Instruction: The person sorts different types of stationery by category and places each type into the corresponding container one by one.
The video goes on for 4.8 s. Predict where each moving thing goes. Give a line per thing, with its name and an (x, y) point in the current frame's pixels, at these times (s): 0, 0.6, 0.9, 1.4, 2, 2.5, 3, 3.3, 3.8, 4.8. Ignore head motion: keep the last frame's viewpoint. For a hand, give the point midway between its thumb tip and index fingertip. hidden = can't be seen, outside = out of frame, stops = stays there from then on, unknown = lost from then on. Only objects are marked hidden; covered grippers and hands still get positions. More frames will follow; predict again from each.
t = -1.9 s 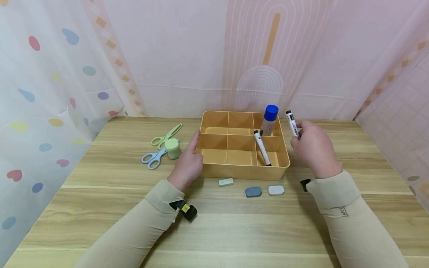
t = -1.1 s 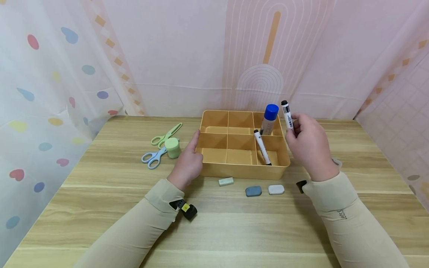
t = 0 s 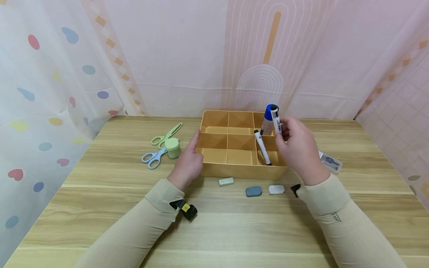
white marker with black cap: (277, 122) (274, 128) (272, 131) (271, 133) (269, 134) (267, 135) (266, 137) (264, 138) (264, 140) (265, 143)
right hand: (267, 128) (263, 132) (262, 135) (261, 138) (260, 139) (259, 139) (258, 140) (258, 143) stops

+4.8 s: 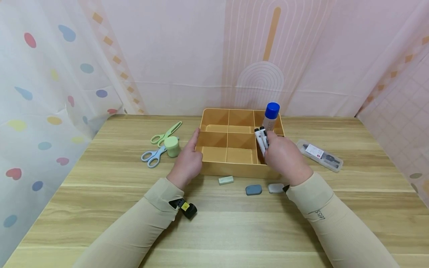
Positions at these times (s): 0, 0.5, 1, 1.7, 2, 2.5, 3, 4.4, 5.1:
right hand: (257, 144) (257, 142) (270, 130) (278, 141) (278, 145) (277, 149) (276, 149) (279, 153) (280, 155)

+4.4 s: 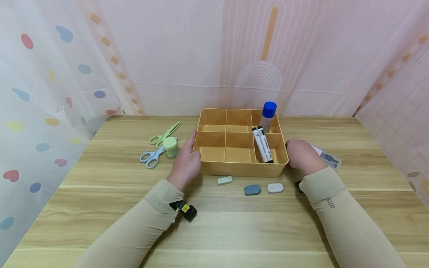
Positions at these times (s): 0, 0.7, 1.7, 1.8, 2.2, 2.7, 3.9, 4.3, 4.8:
slim white pen with green tip: hidden hidden hidden hidden (287, 142) (288, 134) (293, 120) (289, 116) (278, 120)
right hand: (277, 153) (278, 154) (281, 152) (281, 152) (283, 150) (284, 148) (284, 132) (279, 129) (269, 132)

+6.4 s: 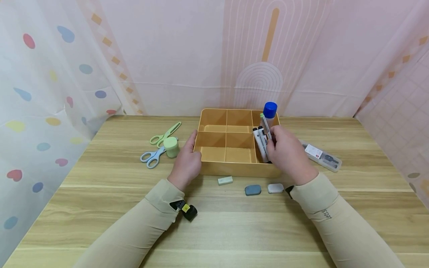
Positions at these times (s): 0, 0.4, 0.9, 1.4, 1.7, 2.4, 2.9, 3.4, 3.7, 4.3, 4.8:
slim white pen with green tip: (267, 130) (268, 131) (267, 133) (266, 134) (266, 135) (265, 135) (266, 140) stops
right hand: (258, 140) (258, 139) (258, 134) (257, 135) (258, 138) (256, 138) (256, 138) (255, 138) (256, 137) (256, 136) (262, 131)

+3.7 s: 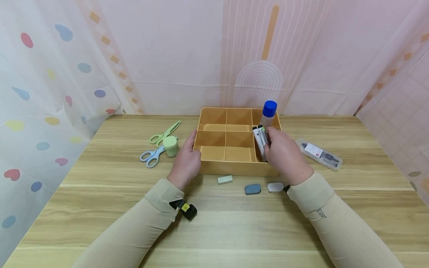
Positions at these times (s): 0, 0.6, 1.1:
right hand: (256, 136) (255, 135) (262, 130)

